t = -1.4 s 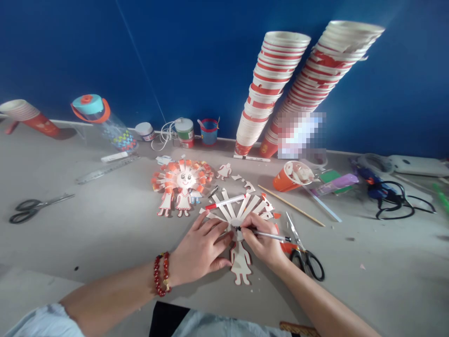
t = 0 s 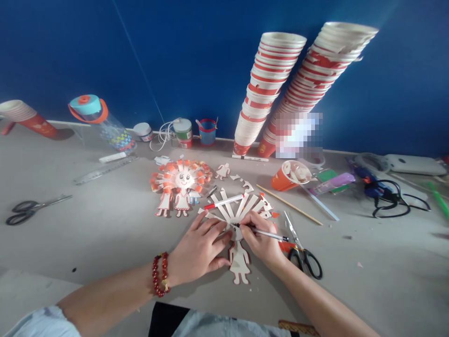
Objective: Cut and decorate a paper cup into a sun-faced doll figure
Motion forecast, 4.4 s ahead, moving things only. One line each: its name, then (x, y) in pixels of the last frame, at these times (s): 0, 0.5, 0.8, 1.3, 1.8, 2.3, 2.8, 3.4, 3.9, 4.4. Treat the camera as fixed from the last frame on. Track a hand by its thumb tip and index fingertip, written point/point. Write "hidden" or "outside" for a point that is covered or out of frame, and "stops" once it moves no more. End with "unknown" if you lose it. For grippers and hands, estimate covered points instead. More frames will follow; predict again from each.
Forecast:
black gel pen with clear barrel: (263, 232) (276, 234) (272, 233) (270, 232) (270, 232) (271, 233) (273, 232) (270, 233) (270, 232) (271, 237)
right hand: (245, 227)/(244, 231) (253, 225)/(253, 231) (251, 226)/(251, 231) (251, 226)/(251, 231) (251, 227)/(251, 232) (252, 228)/(252, 233) (253, 226)/(253, 231) (251, 226)/(251, 231) (251, 224)/(250, 228) (249, 222)/(245, 219)

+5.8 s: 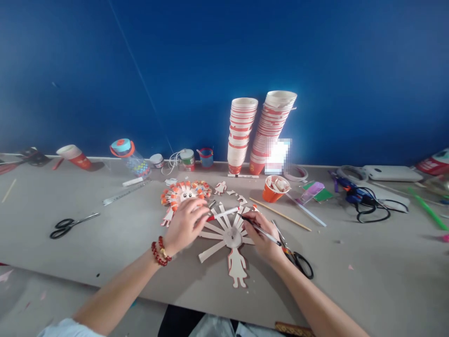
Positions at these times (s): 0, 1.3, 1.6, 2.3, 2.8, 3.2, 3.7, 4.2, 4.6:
black gel pen with clear barrel: (261, 230) (261, 234) (260, 234) (260, 234) (261, 234) (261, 234) (262, 234) (265, 231) (272, 225)
left hand: (205, 215)/(210, 212) (239, 275)/(240, 247) (239, 275)/(239, 247) (240, 273)/(239, 248) (239, 274)/(240, 247) (240, 273)/(240, 247) (239, 273)/(239, 247) (236, 263)/(236, 249) (206, 208)/(207, 211)
right hand: (246, 223)/(243, 219) (246, 232)/(245, 235) (245, 231)/(243, 235) (244, 231)/(244, 235) (245, 231)/(245, 235) (246, 232)/(246, 235) (246, 233)/(246, 236) (247, 227)/(246, 229) (261, 218)/(251, 214)

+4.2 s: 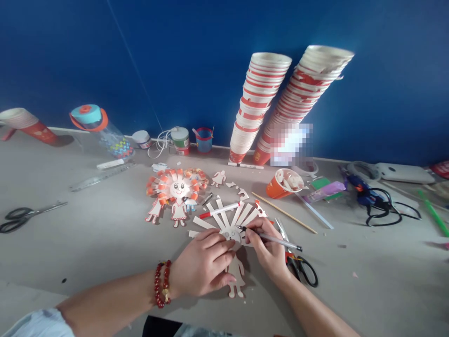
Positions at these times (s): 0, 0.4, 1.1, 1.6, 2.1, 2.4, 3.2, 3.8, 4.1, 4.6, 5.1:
black gel pen with clear barrel: (272, 238) (283, 234) (365, 256) (348, 268) (310, 275) (299, 286) (305, 285) (282, 290) (256, 246) (232, 200) (232, 200)
gel pen cap: (208, 198) (208, 198) hidden hidden (234, 240) (235, 239) (255, 274) (249, 288) hidden hidden hidden
white acrylic marker with black tip: (246, 166) (246, 166) (246, 166) (246, 166) (246, 166) (246, 166) (246, 166) (246, 166) (246, 166) (246, 166) (254, 199)
left hand: (235, 275)/(235, 255) (202, 205)/(203, 208) (219, 202)/(215, 206) (209, 198)/(208, 201) (235, 240)/(233, 237) (240, 240)/(239, 222) (252, 272)/(245, 283) (249, 296)/(244, 297) (234, 248)/(226, 247) (234, 178)/(231, 174) unknown
right hand: (250, 230)/(248, 233) (270, 224)/(258, 218) (335, 240)/(331, 238) (325, 257)/(316, 255) (291, 266)/(280, 258) (285, 279)/(275, 272) (281, 275)/(275, 281) (270, 286)/(266, 288) (272, 267)/(261, 260) (263, 264)/(256, 262) (264, 268)/(258, 270)

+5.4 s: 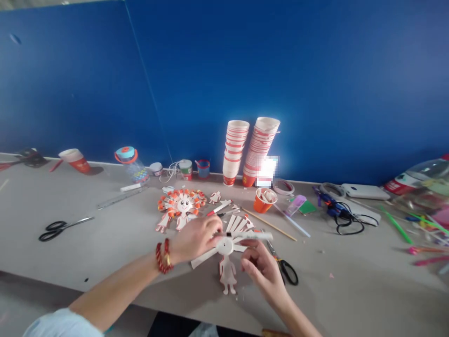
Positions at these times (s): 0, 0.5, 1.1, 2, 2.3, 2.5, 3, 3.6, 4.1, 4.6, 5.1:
white acrylic marker with black tip: (247, 235) (259, 272) (251, 234) (244, 235) stops
left hand: (221, 234)/(220, 231) (230, 278)/(223, 289) (220, 266)/(223, 261) (224, 275)/(227, 259) stops
right hand: (244, 257)/(240, 250) (253, 256)/(253, 272) (237, 236)/(237, 236) (235, 238)/(235, 242) (234, 236)/(234, 239) (235, 236)/(235, 238) (237, 238)/(238, 242) stops

